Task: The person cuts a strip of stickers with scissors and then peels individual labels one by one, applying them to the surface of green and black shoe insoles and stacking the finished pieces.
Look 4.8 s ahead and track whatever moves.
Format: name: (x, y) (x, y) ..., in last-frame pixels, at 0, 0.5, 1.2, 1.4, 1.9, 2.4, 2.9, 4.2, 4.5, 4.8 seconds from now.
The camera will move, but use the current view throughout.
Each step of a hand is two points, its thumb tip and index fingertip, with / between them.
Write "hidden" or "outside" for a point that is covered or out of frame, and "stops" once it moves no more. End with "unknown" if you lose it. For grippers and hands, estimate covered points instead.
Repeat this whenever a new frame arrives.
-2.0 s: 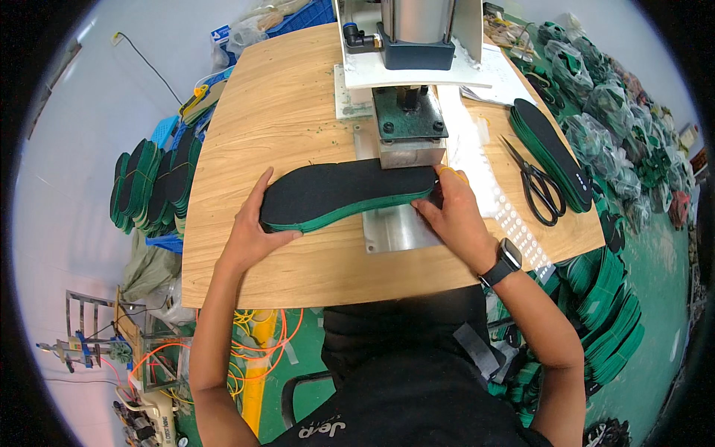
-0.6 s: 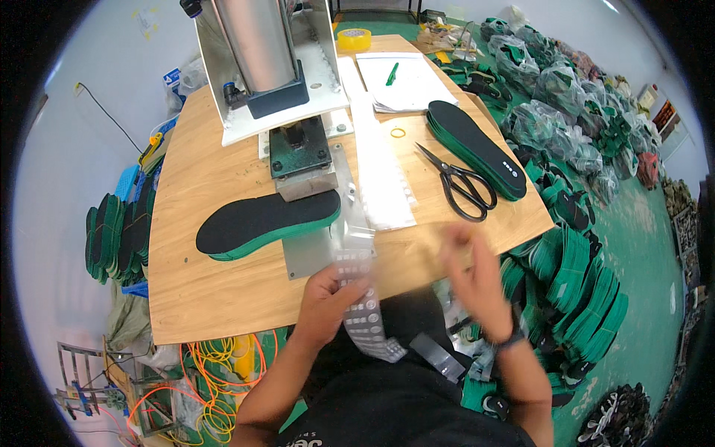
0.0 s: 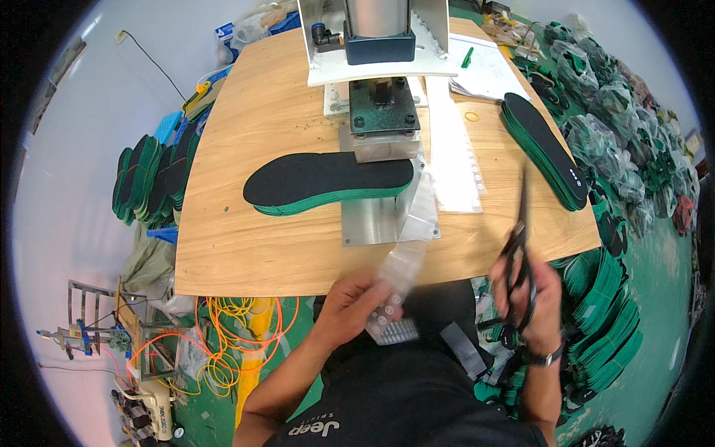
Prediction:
stack of black and green insoles: (327, 181) (327, 181) (327, 181) (327, 181) (327, 181) (327, 181) (327, 181) (336, 176) (332, 175) (342, 174)
black scissors: (520, 255) (451, 348) (438, 354) (436, 353) (499, 306) (503, 160) stops
clear sticker strip: (393, 285) (390, 295) (389, 316) (387, 319) (393, 307) (412, 293) (383, 260) (398, 228) (398, 228) (389, 223)
left hand: (386, 290)/(394, 293) (374, 306)/(386, 312) (381, 318)/(387, 319) (384, 322)/(388, 326) (376, 319)/(377, 316) (397, 286)/(416, 284) (356, 251)/(362, 229) (350, 197)/(339, 154) (349, 192)/(343, 149) (330, 178)/(333, 160)
right hand: (505, 291)/(512, 236) (470, 378)/(431, 335) (442, 395)/(418, 334) (441, 399)/(417, 332) (480, 337)/(491, 294) (459, 274)/(467, 236) (389, 271)/(392, 278) (398, 188)/(396, 203) (403, 189)/(398, 204) (394, 205)/(391, 218)

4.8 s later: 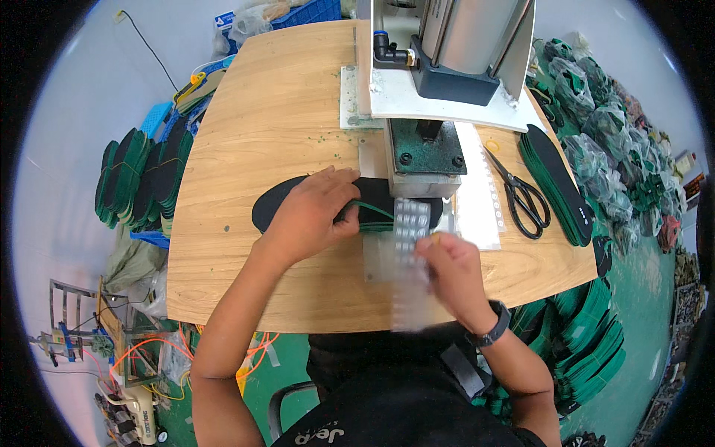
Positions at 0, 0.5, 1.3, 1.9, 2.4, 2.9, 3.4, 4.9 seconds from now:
stack of black and green insoles: (366, 206) (355, 207) (358, 207) (353, 205) (356, 201) (349, 207) (351, 201) (346, 209)
clear sticker strip: (411, 259) (419, 273) (421, 258) (420, 262) (432, 259) (421, 258) (417, 265) (418, 263)
left hand: (352, 208)/(356, 188) (328, 195)/(331, 189) (330, 198)/(338, 186) (358, 216)/(355, 181) (360, 220)/(358, 175) (327, 183)/(331, 178) (363, 212)/(361, 170) (322, 193)/(324, 189)
right hand: (421, 243)/(416, 257) (428, 233)/(423, 247) (433, 226)/(426, 241) (432, 226)/(426, 244) (451, 227)/(440, 241) (431, 225)/(425, 239) (432, 226)/(423, 246) (428, 227)/(423, 245)

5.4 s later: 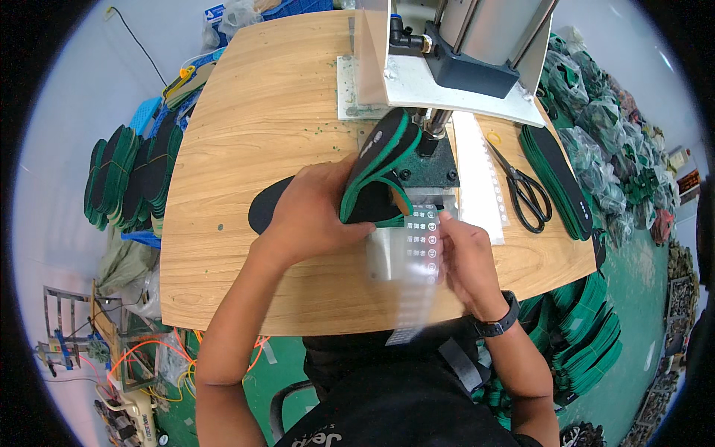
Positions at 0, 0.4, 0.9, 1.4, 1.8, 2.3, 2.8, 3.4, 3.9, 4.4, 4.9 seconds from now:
stack of black and green insoles: (357, 199) (354, 198) (346, 202) (352, 198) (362, 194) (342, 202) (346, 200) (363, 192) (343, 203) (343, 202) (359, 191)
clear sticker strip: (419, 266) (441, 268) (423, 258) (420, 263) (417, 266) (419, 262) (419, 261) (416, 272) (423, 263) (420, 270) (414, 273)
left hand: (365, 222)/(363, 164) (357, 216)/(357, 166) (316, 180)/(319, 182) (339, 196)/(337, 165) (360, 220)/(358, 156) (315, 182)/(317, 179) (324, 186)/(317, 184) (360, 219)/(360, 158) (329, 184)/(325, 173) (330, 191)/(324, 174) (354, 217)/(352, 157)
right hand: (442, 214)/(433, 239) (463, 220)/(453, 230) (433, 219)/(429, 239) (429, 225)/(429, 248) (431, 224)/(430, 248) (434, 218)/(431, 244) (427, 218)/(429, 243) (431, 220)/(430, 246) (430, 217)/(431, 240) (429, 216)/(430, 240) (435, 222)/(432, 244)

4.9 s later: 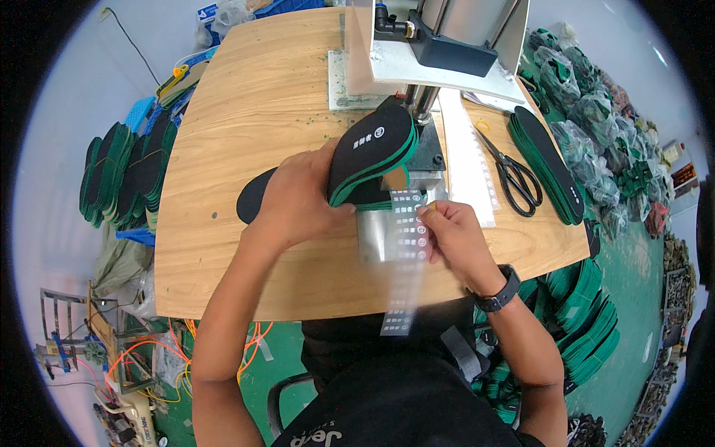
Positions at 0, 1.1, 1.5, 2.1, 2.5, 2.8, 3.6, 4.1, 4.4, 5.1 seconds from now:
stack of black and green insoles: (349, 177) (328, 187) (344, 181) (327, 178) (328, 182) (328, 180) (322, 180) (326, 173) (345, 174) (331, 176)
left hand: (345, 202)/(342, 144) (309, 176)/(303, 161) (344, 207)/(341, 144) (324, 183)/(315, 149) (315, 178)/(310, 151) (311, 181)/(304, 158) (307, 177)/(302, 152) (317, 177)/(309, 144) (334, 212)/(322, 135) (318, 193)/(316, 148)
right hand: (424, 207)/(422, 228) (413, 205)/(416, 230) (415, 208)/(417, 234) (422, 212)/(423, 233) (416, 210)/(419, 232) (413, 212)/(417, 235) (415, 212)/(419, 233) (412, 215)/(420, 238) (415, 217)/(418, 240) (423, 208)/(426, 230)

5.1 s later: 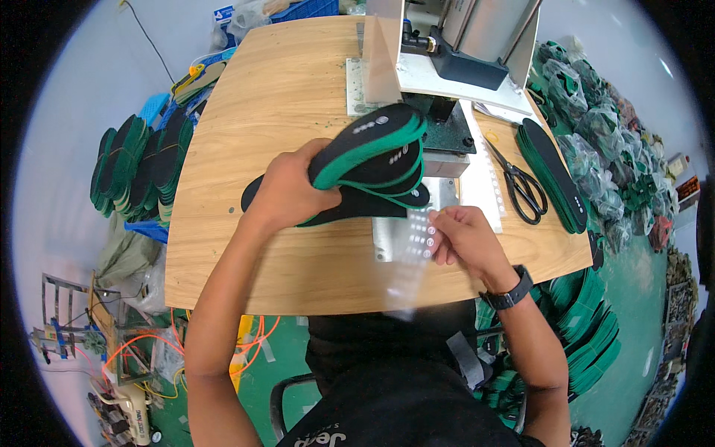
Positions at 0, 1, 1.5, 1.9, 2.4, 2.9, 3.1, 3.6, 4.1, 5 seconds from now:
stack of black and green insoles: (349, 177) (331, 174) (339, 170) (330, 181) (310, 213) (274, 209) (284, 255) (247, 246) (216, 239) (306, 421)
stack of black and green insoles: (552, 174) (552, 174) (552, 174) (552, 174) (549, 174) (559, 185) (597, 204) (260, 238) (247, 273) (371, 429)
clear sticker strip: (411, 257) (413, 248) (415, 255) (437, 251) (480, 255) stops
left hand: (336, 192)/(334, 150) (320, 176)/(318, 145) (328, 179)/(329, 146) (324, 206)/(316, 153) (296, 235)/(282, 201) (246, 244)/(247, 195) (235, 278)/(249, 237) (219, 323)/(191, 272) (236, 321)/(189, 220) (343, 370)/(364, 365)
right hand: (434, 211)/(436, 233) (419, 212)/(429, 237) (421, 212)/(429, 238) (447, 211)/(453, 226) (552, 170)/(557, 174) (563, 201)/(572, 188) (609, 256)/(591, 188) (284, 315)/(257, 199) (287, 291)/(250, 197) outside/(328, 394)

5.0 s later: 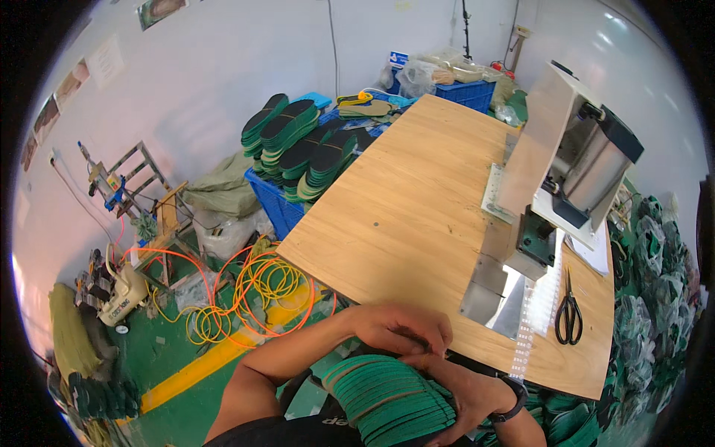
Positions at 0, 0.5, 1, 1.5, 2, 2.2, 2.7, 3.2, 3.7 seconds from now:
stack of black and green insoles: (369, 380) (446, 396) (573, 323) (598, 349) (619, 367) (612, 353) outside hidden hidden
stack of black and green insoles: (400, 416) (438, 444) (549, 364) (553, 388) (579, 409) (574, 396) outside hidden hidden
yellow rubber band: hidden (474, 328) (563, 349) (553, 407) (535, 435) (528, 432) outside hidden hidden
left hand: (418, 357)/(434, 359) (453, 284)/(452, 286) (523, 353)/(514, 351) (510, 439)/(522, 424) (501, 428)/(522, 393) (510, 444)/(537, 364) (508, 426)/(522, 410) (378, 234)/(392, 230) (296, 203)/(307, 195)
right hand: outside/(399, 368) (471, 438)/(490, 357) (539, 386)/(591, 342) (562, 396)/(598, 368) (565, 433)/(610, 399) (565, 434)/(602, 391) outside unknown

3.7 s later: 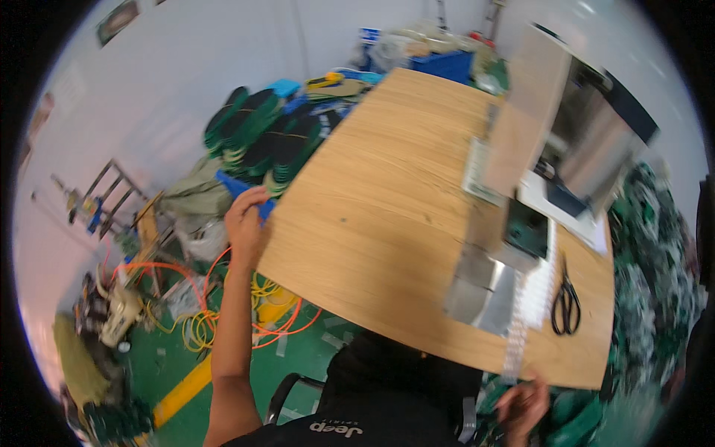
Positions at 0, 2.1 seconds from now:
left hand: (255, 206)/(265, 196) (291, 202)/(291, 133)
right hand: (544, 385)/(534, 367) (417, 365)/(425, 350)

